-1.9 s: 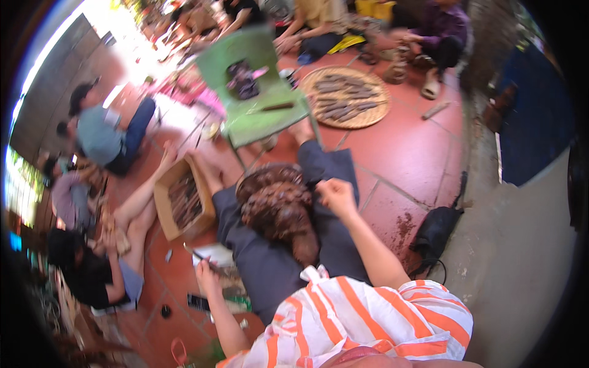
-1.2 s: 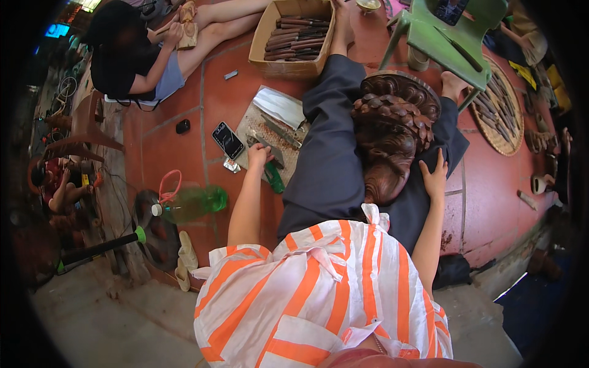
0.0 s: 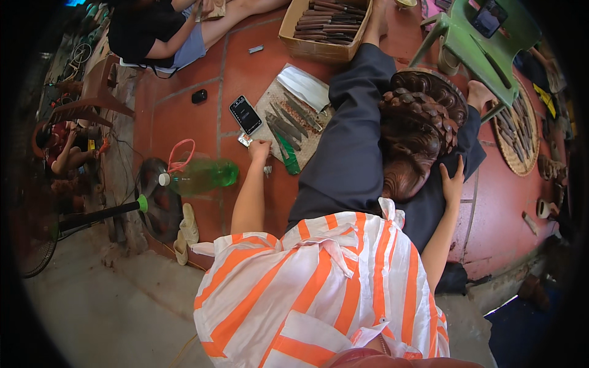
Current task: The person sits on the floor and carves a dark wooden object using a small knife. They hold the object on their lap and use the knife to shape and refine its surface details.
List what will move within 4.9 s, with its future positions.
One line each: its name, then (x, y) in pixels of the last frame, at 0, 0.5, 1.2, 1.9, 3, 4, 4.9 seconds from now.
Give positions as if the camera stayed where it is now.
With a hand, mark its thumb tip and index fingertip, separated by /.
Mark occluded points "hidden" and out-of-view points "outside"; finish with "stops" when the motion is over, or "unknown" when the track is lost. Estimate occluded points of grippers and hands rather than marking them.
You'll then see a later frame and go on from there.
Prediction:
left hand: (270, 141)/(269, 144) (284, 146)/(275, 150) (282, 136)/(278, 141) (322, 124)/(307, 127) (273, 144)/(271, 148) (284, 133)/(281, 130) (393, 138)/(389, 137)
right hand: (441, 164)/(460, 153) (440, 165)/(460, 155) (439, 162)/(458, 152) (440, 165)/(460, 154) (441, 162)/(459, 152) (448, 163)/(463, 158) (390, 174)/(394, 168)

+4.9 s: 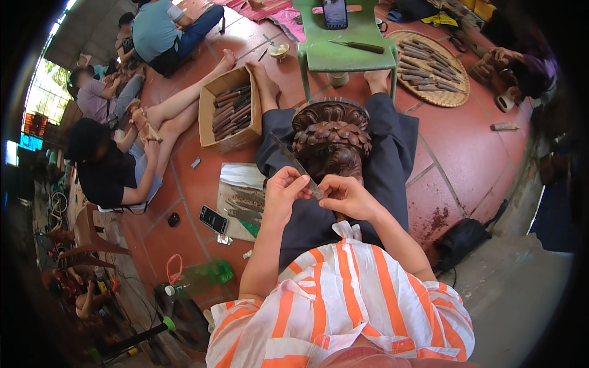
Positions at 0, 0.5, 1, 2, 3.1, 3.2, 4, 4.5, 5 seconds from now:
carving chisel with dark wooden handle: (361, 46) (361, 46) (361, 46) (361, 46) (327, 88) (322, 89) (318, 133) (317, 139) (313, 144)
long flat dark sharpening stone: (298, 167) (299, 165) (313, 162) (288, 184) hidden hidden (269, 115) (268, 124) (268, 138)
left hand: (304, 176)/(302, 177) (306, 178)/(301, 178) (318, 183)/(316, 185) (302, 177)/(302, 182) (274, 133)/(283, 147) (273, 127)/(282, 141) (311, 97)/(304, 90) (306, 108)/(300, 101) (298, 123)/(295, 106)
right hand: (320, 203)/(321, 197) (316, 209)/(317, 200) (318, 200)/(322, 200) (361, 88)/(364, 87) (341, 105)/(326, 109) (341, 110)/(324, 115) (342, 144)/(314, 174) (340, 141)/(312, 178) (338, 158)/(319, 166)

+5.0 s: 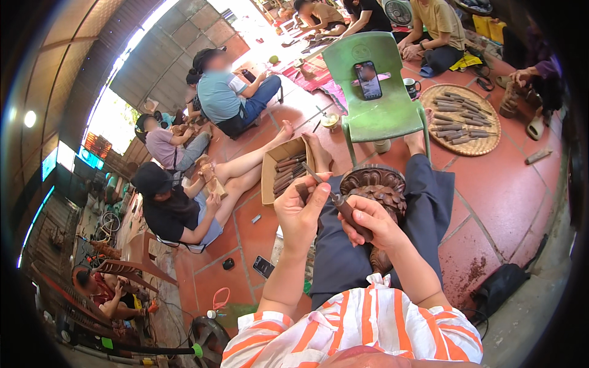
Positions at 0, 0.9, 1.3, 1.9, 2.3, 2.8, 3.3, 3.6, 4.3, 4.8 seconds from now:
carving chisel with dark wooden handle: (339, 201) (324, 207) (322, 209) (320, 206) (317, 210) stops
long flat dark sharpening stone: (306, 196) (301, 204) (301, 207) (304, 216) (298, 210) (303, 219) (296, 209) (303, 219) (297, 209) (297, 209)
left hand: (325, 186)/(324, 174) (310, 192)/(319, 176) (308, 195)/(316, 184) (306, 193)/(316, 181) (305, 198)/(315, 187) (303, 194)/(312, 181) (303, 198)/(311, 188) (301, 194)/(310, 183) (304, 196)/(311, 187) (303, 194)/(313, 182)
right hand: (355, 211)/(344, 218) (345, 223)/(329, 203) (343, 226)/(325, 206) (337, 225)/(323, 203) (341, 227)/(323, 207) (334, 226)/(319, 205) stops

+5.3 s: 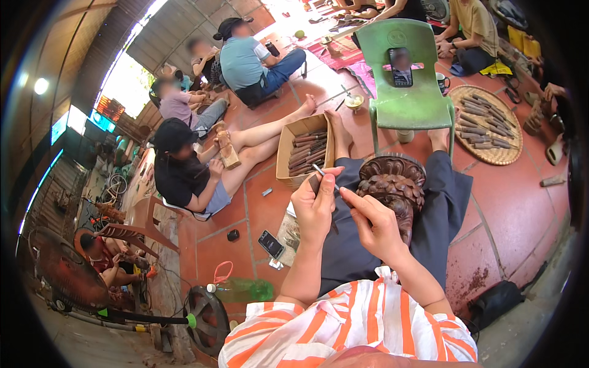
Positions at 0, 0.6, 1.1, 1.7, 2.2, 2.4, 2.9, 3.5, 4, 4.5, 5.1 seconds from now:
carving chisel with dark wooden handle: (341, 191) (344, 193) (343, 191) (342, 192) (352, 198) (354, 197) (356, 198) (350, 195) (343, 197) stops
long flat dark sharpening stone: (319, 190) (321, 190) (320, 188) (325, 202) (313, 197) (323, 195) (320, 197) (327, 211) (323, 196) (328, 207) (322, 196)
left hand: (330, 175)/(338, 166) (331, 178)/(341, 167) (331, 175)/(340, 163) (328, 174)/(338, 164) (280, 178)/(329, 182) (292, 171)/(325, 166) (289, 175)/(314, 176) (323, 178)/(338, 164) (332, 182)/(344, 172) (335, 180)/(342, 173) (333, 181)/(341, 167)
right hand: (354, 212)/(344, 188) (359, 213)/(347, 190) (359, 212)/(347, 189) (354, 211)/(346, 187) (337, 225)/(341, 216) (338, 220)/(345, 217) (344, 218)/(351, 216) (359, 210)/(351, 181) (359, 215)/(345, 193) (351, 213)/(341, 189) (356, 215)/(342, 192)

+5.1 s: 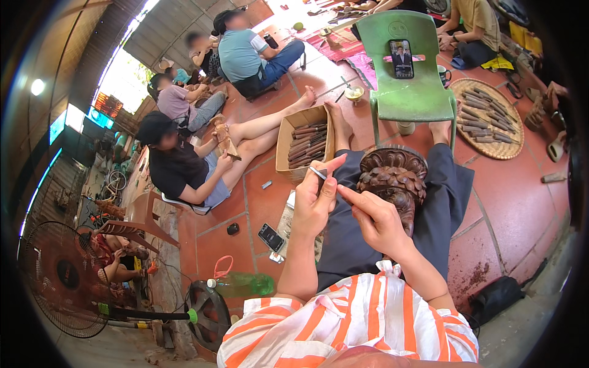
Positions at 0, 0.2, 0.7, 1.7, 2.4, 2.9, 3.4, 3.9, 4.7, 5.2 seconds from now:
carving chisel with dark wooden handle: (341, 190) (343, 188) (342, 187) (343, 188) (364, 188) (353, 195) (355, 200) (347, 202) (352, 198) (364, 191)
long flat dark sharpening stone: (322, 189) (324, 189) (323, 185) (323, 186) (329, 202) (322, 191) (325, 191) (322, 201) (325, 202) (331, 187)
left hand: (334, 174)/(341, 159) (336, 175)/(342, 164) (337, 173)/(338, 153) (336, 174)/(342, 156) (304, 167)/(333, 154) (290, 168)/(332, 164) (298, 170)/(314, 178) (280, 173)/(306, 189) (281, 178)/(309, 195) (317, 173)/(318, 169)
right hand: (356, 209)/(342, 185) (355, 208)/(342, 184) (356, 208)/(344, 183) (358, 208)/(345, 184) (352, 206)/(352, 183) (339, 215)/(340, 214) (343, 212)/(347, 211) (335, 220)/(339, 216) (336, 218)/(343, 212) (345, 206)/(356, 204)

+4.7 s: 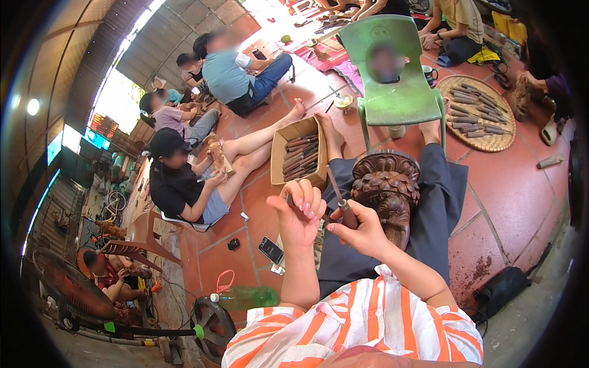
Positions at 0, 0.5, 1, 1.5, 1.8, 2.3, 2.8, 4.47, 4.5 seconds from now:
carving chisel with dark wooden handle: (343, 205) (355, 198) (353, 200) (353, 201) (351, 203) (350, 198) (341, 198) (333, 218) (333, 217)
long flat dark sharpening stone: (317, 212) (322, 196) (320, 199) (319, 199) (316, 201) (307, 210) (307, 194) (306, 211) (305, 211)
left hand: (272, 191)/(300, 206) (307, 184)/(307, 180) (303, 183)/(294, 176) (303, 185)/(298, 187) (301, 187)/(289, 181) (289, 183)/(306, 174) (312, 190)/(327, 173) (325, 200)/(323, 204) (326, 200)/(324, 204)
right hand: (329, 226)/(336, 220) (338, 214)/(348, 211) (337, 216)/(347, 213) (336, 217)/(347, 212) (336, 218)/(346, 213) (345, 210)/(342, 204) (353, 215)/(338, 192) (342, 231)/(327, 214) (342, 231)/(327, 214)

